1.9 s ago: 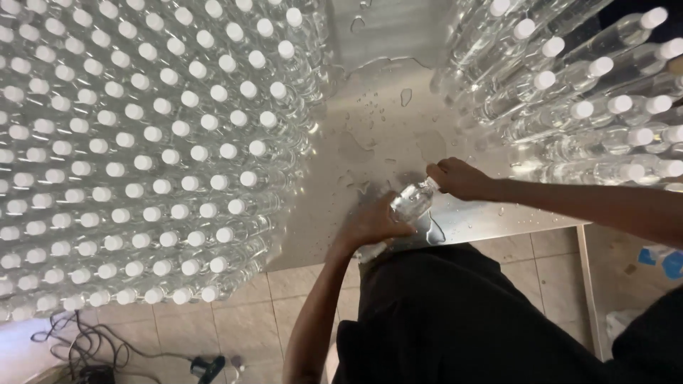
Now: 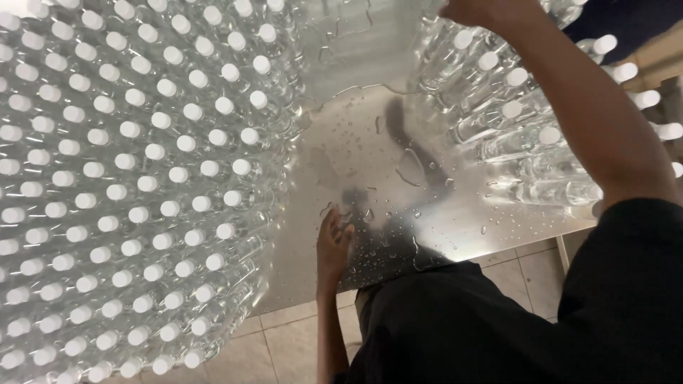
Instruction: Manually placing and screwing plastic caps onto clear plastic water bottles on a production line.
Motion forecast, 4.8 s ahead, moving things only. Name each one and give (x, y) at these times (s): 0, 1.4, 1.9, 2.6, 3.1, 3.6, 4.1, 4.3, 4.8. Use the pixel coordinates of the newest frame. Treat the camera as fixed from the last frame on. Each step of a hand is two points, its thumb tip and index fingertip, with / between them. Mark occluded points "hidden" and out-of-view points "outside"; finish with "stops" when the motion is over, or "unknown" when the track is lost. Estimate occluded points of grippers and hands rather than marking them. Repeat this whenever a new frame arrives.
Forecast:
clear water bottle with white cap: hidden (358, 212) (367, 230) (387, 247) (355, 122) hidden hidden hidden hidden
clear water bottle with white cap: hidden hidden hidden hidden hidden hidden (439, 44) (425, 66) (378, 205)
left hand: (352, 223)/(333, 206) (368, 218)/(365, 204) (381, 253)/(374, 226) (394, 268)/(400, 257) (365, 154)/(332, 118) (341, 212)/(312, 199) (376, 209)/(358, 187) (390, 211)/(378, 185) (395, 209)/(385, 196)

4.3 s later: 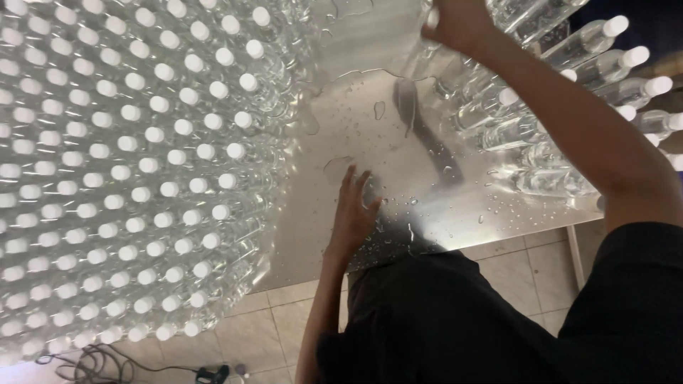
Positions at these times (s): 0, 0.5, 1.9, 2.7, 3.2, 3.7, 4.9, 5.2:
clear water bottle with white cap: (427, 48) (367, 191) (361, 249) (364, 114) hidden hidden hidden hidden
clear water bottle with white cap: hidden hidden hidden hidden hidden (446, 13) (338, 215) (347, 224)
left hand: (380, 198)/(370, 172) (382, 196)/(376, 183) (364, 275)/(381, 234) (372, 143)/(340, 107) (353, 189)/(324, 169) (363, 198)/(343, 171) (355, 221)/(339, 206) (367, 238)/(350, 210)
right hand: (424, 29)/(436, 13) (384, 129)/(380, 122) (391, 219)/(384, 200) (368, 97)/(387, 99) unknown

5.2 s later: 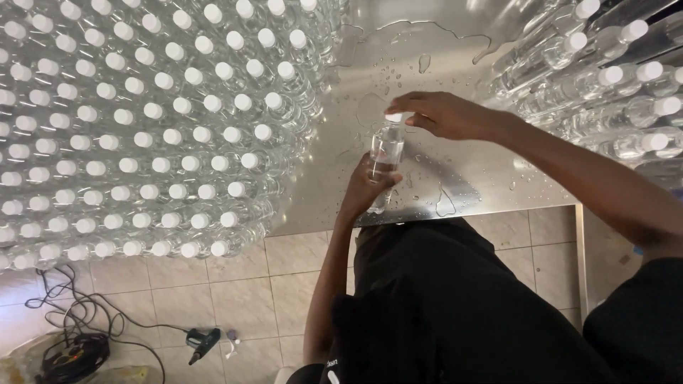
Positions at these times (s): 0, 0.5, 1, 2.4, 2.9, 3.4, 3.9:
clear water bottle with white cap: (385, 160) (385, 183) (376, 213) hidden hidden hidden hidden
clear water bottle with white cap: hidden hidden hidden (522, 119) (512, 120) (455, 185) (435, 235)
left hand: (404, 176)/(384, 153) (396, 210)/(389, 167) (380, 231)/(386, 207) (293, 233)/(260, 256) (447, 187)/(422, 161) (467, 211)/(443, 170) (435, 261)/(448, 231)
right hand: (405, 119)/(391, 108) (417, 145)/(417, 125) (400, 154)/(423, 168) (548, 107)/(559, 96) (527, 120)/(549, 110) (496, 158)/(497, 153) (484, 212)/(484, 185)

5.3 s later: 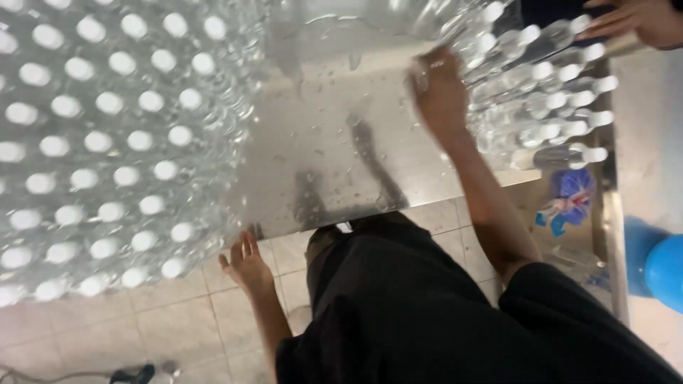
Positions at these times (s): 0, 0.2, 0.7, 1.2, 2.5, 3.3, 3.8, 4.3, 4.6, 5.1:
clear water bottle with white cap: hidden (452, 72) (386, 146) (326, 188) (311, 189) hidden hidden hidden hidden hidden
clear water bottle with white cap: hidden hidden hidden hidden hidden hidden (478, 71) (394, 155) (330, 178) (331, 177)
left hand: (240, 244)/(223, 256) (287, 218)/(275, 211) (404, 177)/(364, 131) (352, 190)/(326, 180) (321, 206)/(291, 186) (229, 253)/(235, 232) (330, 198)/(318, 184) (411, 182)/(374, 143) (349, 178)/(330, 172) (352, 184)/(334, 172)
right hand: (406, 79)/(410, 66) (469, 39)/(488, 34) (402, 128)/(401, 109) (346, 144)/(329, 132) (306, 167)/(314, 167) (286, 160)/(277, 142) (491, 41)/(511, 36) (405, 131)/(400, 120) (371, 141)/(362, 123) (337, 137)/(320, 127)

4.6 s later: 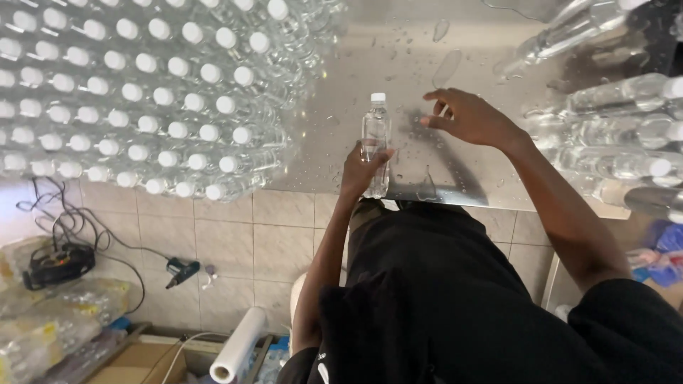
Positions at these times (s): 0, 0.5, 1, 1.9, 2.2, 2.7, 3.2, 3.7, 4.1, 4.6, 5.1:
clear water bottle with white cap: (376, 145) (373, 144) (377, 169) (366, 209) (372, 197) (324, 136) hidden hidden hidden hidden hidden
clear water bottle with white cap: (555, 41) (555, 41) (555, 41) (555, 41) (555, 41) (555, 41) (555, 41) (571, 26) (453, 117) (354, 144) (359, 137)
left hand: (394, 150)/(379, 140) (392, 157)/(380, 141) (385, 192)/(387, 163) (363, 228)/(385, 210) (378, 212)/(383, 193) (347, 140)/(312, 125) (309, 135)/(308, 118) (379, 144)/(385, 135) (453, 159)/(426, 103) (369, 150)/(359, 143) (374, 146)/(363, 139)
right hand: (427, 118)/(426, 95) (389, 104)/(376, 88) (403, 122)/(422, 125) (402, 189)/(406, 165) (405, 140)/(431, 161) (312, 127)/(325, 113) (342, 90)/(344, 74) outside (475, 89)/(484, 73) (414, 112)/(412, 104) (383, 113)/(381, 106)

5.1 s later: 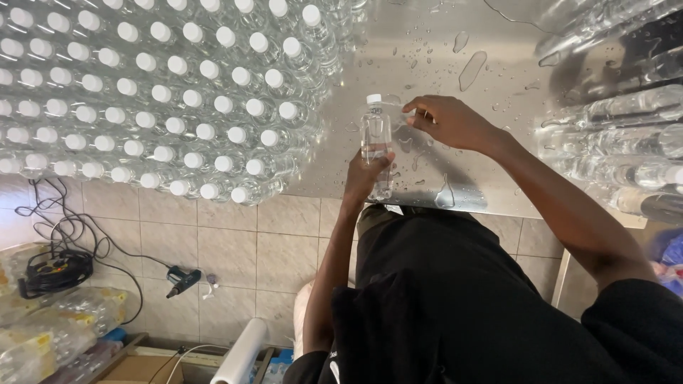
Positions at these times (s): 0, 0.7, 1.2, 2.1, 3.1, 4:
clear water bottle with white cap: (376, 145) (404, 176) (379, 149) (400, 200) (332, 118) hidden
left hand: (399, 153)/(385, 146) (412, 205)/(401, 174) (395, 159)/(389, 146) (403, 219)/(418, 196) (358, 125)/(345, 121) (428, 143)/(430, 131)
right hand: (410, 120)/(406, 113) (422, 130)/(455, 137) (460, 88)/(469, 124) (440, 175)/(431, 144) (323, 102)/(333, 91) (661, 86)/(679, 89)

